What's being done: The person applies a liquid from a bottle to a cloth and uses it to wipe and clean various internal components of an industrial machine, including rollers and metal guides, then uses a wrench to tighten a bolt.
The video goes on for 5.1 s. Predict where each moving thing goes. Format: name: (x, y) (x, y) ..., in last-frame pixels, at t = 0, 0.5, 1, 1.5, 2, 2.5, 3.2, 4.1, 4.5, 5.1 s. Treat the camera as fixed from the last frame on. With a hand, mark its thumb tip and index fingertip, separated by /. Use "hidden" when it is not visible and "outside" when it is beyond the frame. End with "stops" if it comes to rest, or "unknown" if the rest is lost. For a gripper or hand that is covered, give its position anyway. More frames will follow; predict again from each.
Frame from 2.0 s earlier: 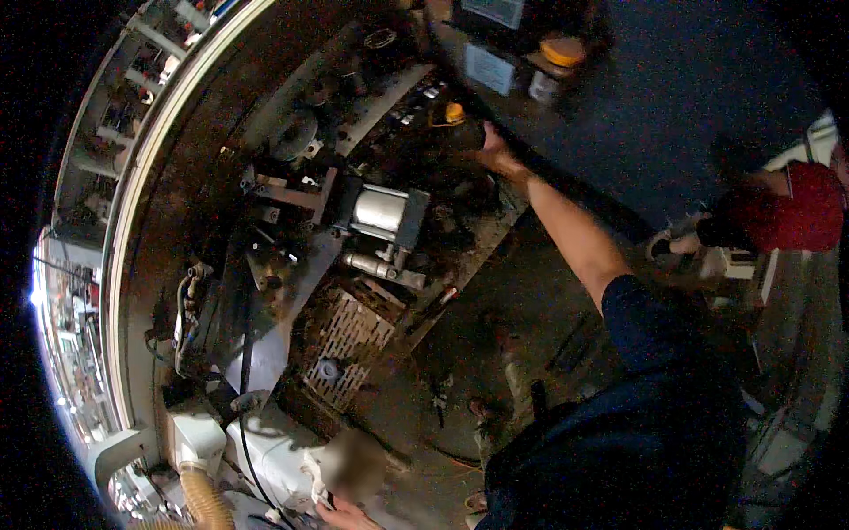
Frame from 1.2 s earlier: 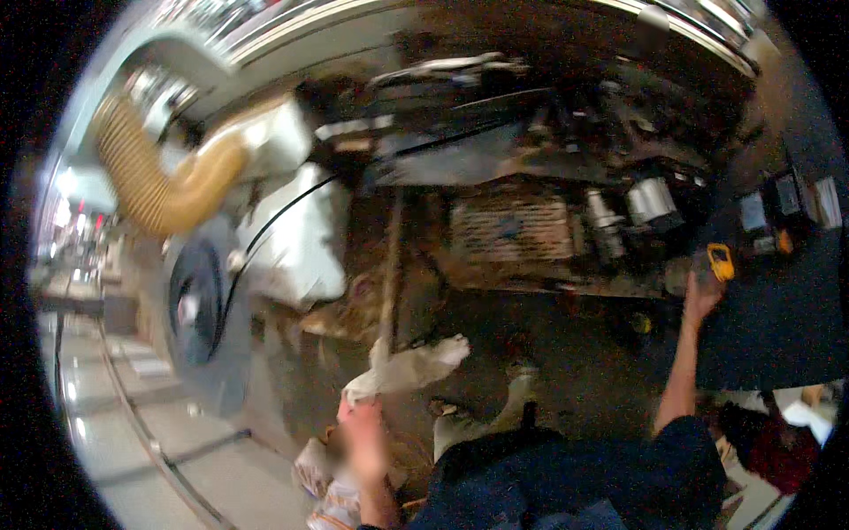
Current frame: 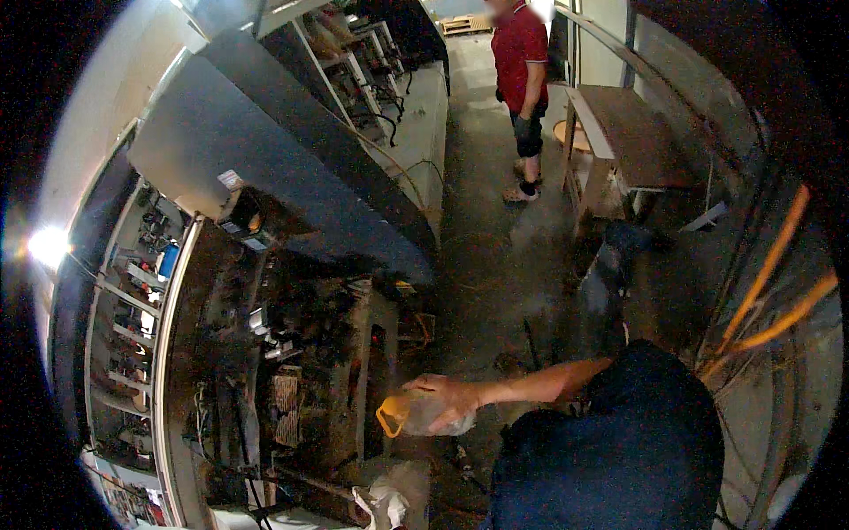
clear plastic bottle with yellow cap: (424, 413) (429, 306) (430, 256) (434, 260) (447, 245) (485, 183) (509, 106) (532, 40) (543, 23) (538, 10)
white cloth rag: (387, 502) (368, 404) (371, 337) (383, 341) (412, 338) (459, 286) (461, 218) (479, 108) (501, 86) (511, 69)
left hand: (378, 467)/(384, 458) (360, 390)/(368, 390) (362, 331)/(370, 334) (374, 327)/(382, 331) (408, 335)/(416, 339) (446, 284)/(452, 290) (445, 216)/(450, 222) (479, 103)/(479, 106) (500, 83)/(500, 88) (510, 66)/(512, 70)
right hand: (435, 432)/(406, 389) (441, 326)/(413, 286) (444, 268)/(416, 249) (438, 261)/(416, 255) (454, 264)/(442, 224) (485, 194)/(476, 168) (510, 110)/(510, 103) (528, 44)/(537, 36) (541, 26)/(546, 20) (537, 12)/(539, 7)

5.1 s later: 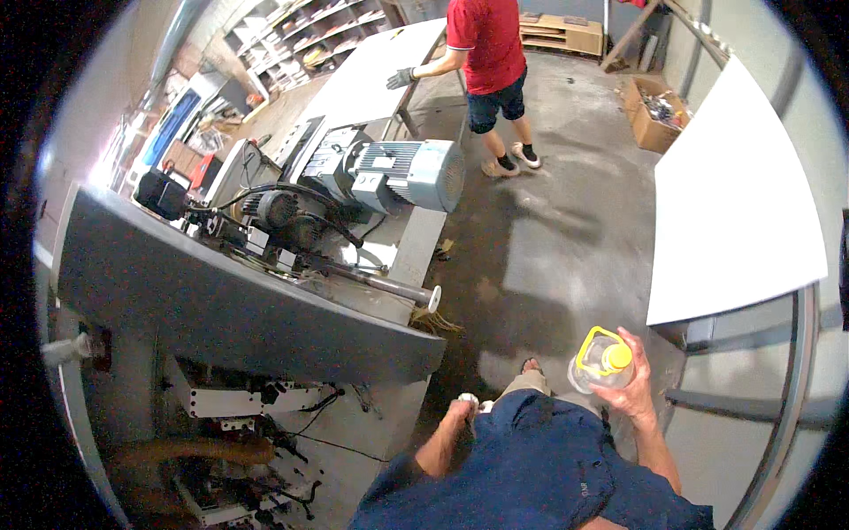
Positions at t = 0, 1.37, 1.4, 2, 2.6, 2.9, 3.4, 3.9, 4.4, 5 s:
clear plastic bottle with yellow cap: (602, 364) (471, 106) (469, 105) (454, 89) (452, 81) (452, 77) (452, 85) (479, 139) (503, 278) (427, 500)
white cloth rag: (474, 404) (509, 277) (509, 274) (534, 263) (526, 262) (528, 256) (542, 249) (592, 241) (653, 391) outside
left hand: (473, 400)/(478, 402) (511, 274)/(504, 275) (511, 272)/(504, 273) (529, 260)/(531, 265) (516, 252)/(518, 254) (516, 248)/(517, 250) (534, 259)/(539, 261) (670, 244)/(643, 282) (700, 382)/(676, 410) (571, 528)/outside
right hand: (591, 388)/(621, 332) (484, 115)/(458, 95) (481, 114)/(455, 94) (467, 95)/(439, 84) (463, 86)/(438, 76) (464, 83)/(439, 72) (464, 88)/(436, 82) (493, 135)/(452, 145) (515, 264)/(477, 296) (440, 493)/(406, 508)

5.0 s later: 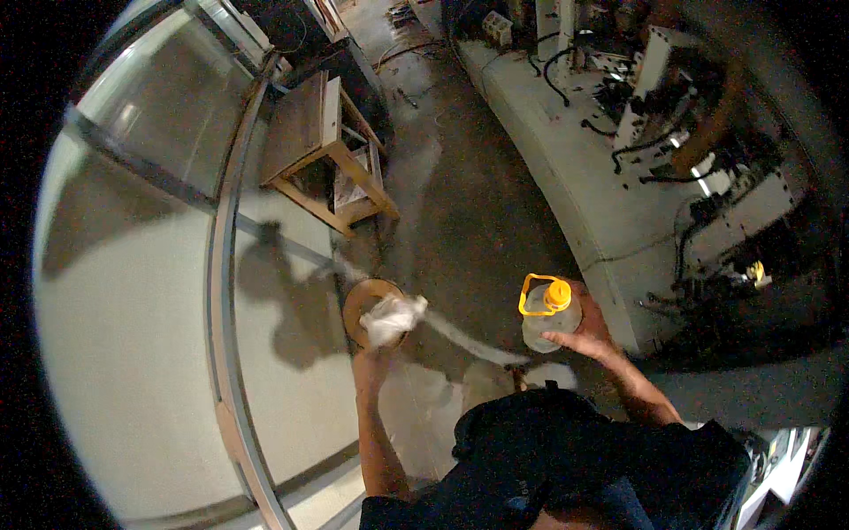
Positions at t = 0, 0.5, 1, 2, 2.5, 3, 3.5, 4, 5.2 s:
clear plastic bottle with yellow cap: (550, 315) (468, 123) (409, 35) outside outside outside outside outside outside
white cloth rag: (391, 319) (354, 143) (398, 27) outside outside outside outside outside outside
left hand: (387, 350)/(374, 334) (354, 159)/(353, 143) (385, 33)/(396, 30) outside outside outside outside outside outside
right hand: (546, 338)/(558, 282) (468, 135)/(470, 107) (414, 41)/(409, 29) outside outside outside outside outside outside

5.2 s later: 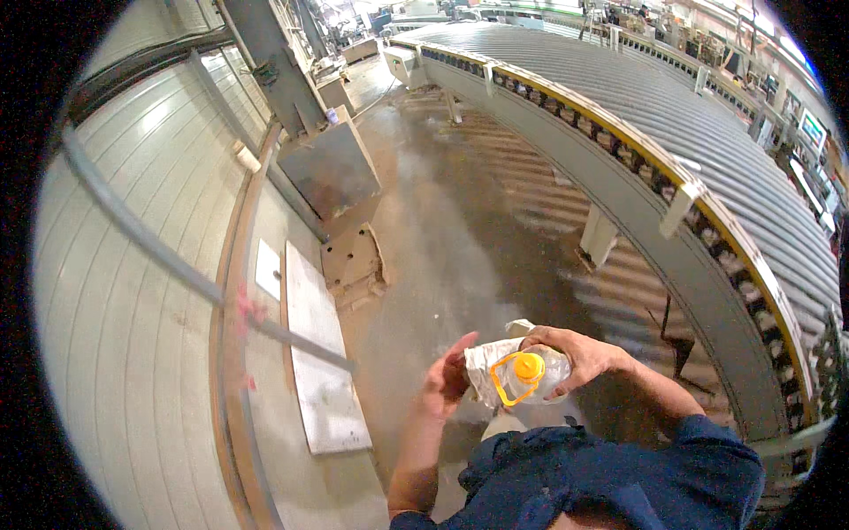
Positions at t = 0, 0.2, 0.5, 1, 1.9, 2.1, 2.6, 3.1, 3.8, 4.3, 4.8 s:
clear plastic bottle with yellow cap: (537, 372) (501, 242) (455, 155) (407, 96) (375, 64) (371, 63) (368, 58) (358, 57) (359, 52) (361, 47) (367, 41)
white cloth rag: (488, 366) (467, 239) (432, 153) (399, 113) (383, 81) (373, 83) (361, 62) (352, 60) (355, 53) (359, 49) (366, 41)
left hand: (440, 378)/(472, 336) (465, 249)/(471, 241) (437, 158)/(440, 154) (399, 113)/(401, 116) (378, 81)/(383, 78) (372, 81)/(377, 81) (358, 64)/(361, 63) (348, 61)/(352, 60) (350, 54)/(355, 53) (355, 50)/(358, 49) (363, 41)/(366, 41)
right hand: (552, 398)/(524, 349) (509, 260)/(496, 224) (461, 163)/(452, 147) (410, 98)/(403, 94) (377, 65)/(376, 62) (371, 63)/(372, 62) (366, 56)/(368, 61) (357, 54)/(359, 59) (358, 50)/(359, 54) (360, 46)/(362, 49) (366, 40)/(367, 43)

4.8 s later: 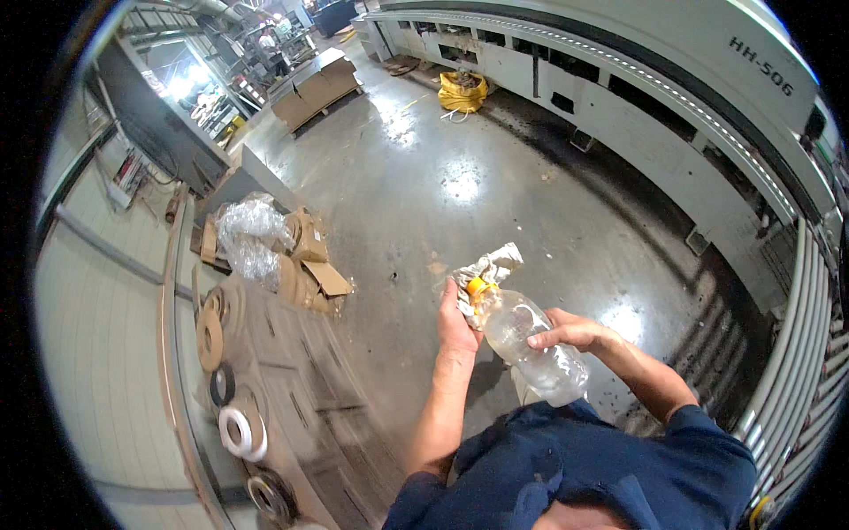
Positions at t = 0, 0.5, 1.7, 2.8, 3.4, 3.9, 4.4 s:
clear plastic bottle with yellow cap: (532, 343) (432, 136) (382, 38) (350, 24) (340, 23) (332, 22) (334, 19)
white cloth rag: (484, 274) (400, 118) (372, 41) (345, 28) (336, 23) (328, 23) (333, 15)
left hand: (448, 279)/(473, 270) (381, 122)/(396, 118) (365, 43)/(371, 42) (340, 29)/(343, 28) (332, 24)/(335, 23) (324, 24)/(327, 24) (330, 16)/(332, 16)
right hand: (533, 344)/(520, 332) (426, 127)/(428, 140) (379, 35)/(379, 43) (348, 22)/(349, 26) (340, 21)/(340, 25) (331, 21)/(331, 24) (333, 18)/(334, 20)

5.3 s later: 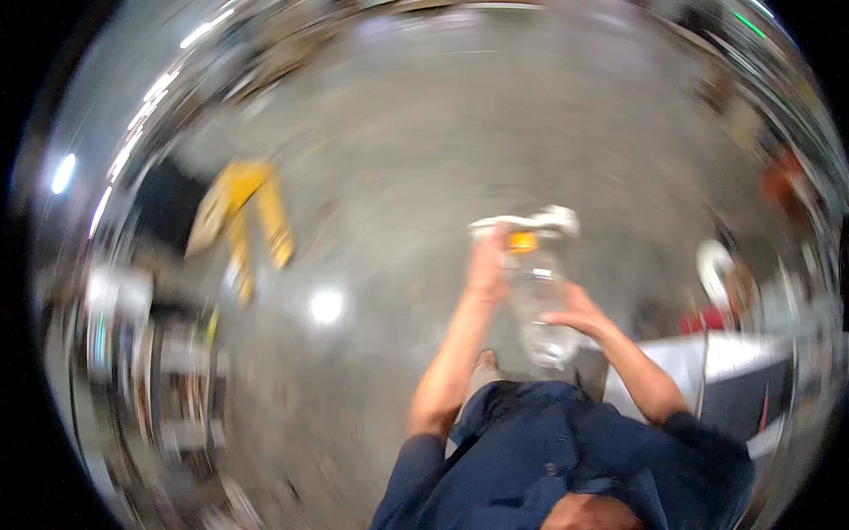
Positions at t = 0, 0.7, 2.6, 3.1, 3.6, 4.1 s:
clear plastic bottle with yellow cap: (539, 299) (520, 200) (799, 149) (822, 206) (826, 251) (822, 270)
white cloth rag: (528, 223) (514, 144) (740, 103) (763, 128) (795, 150) (817, 185)
left hand: (499, 224)/(517, 227) (493, 134)/(512, 136) (740, 98)/(741, 104) (766, 123)/(762, 124) (799, 149)/(795, 149) (820, 184)/(818, 187)
right hand: (543, 322)/(540, 290) (512, 213)/(533, 190) (793, 144)/(804, 158) (818, 199)/(823, 212) (825, 247)/(825, 252) (822, 264)/(820, 268)

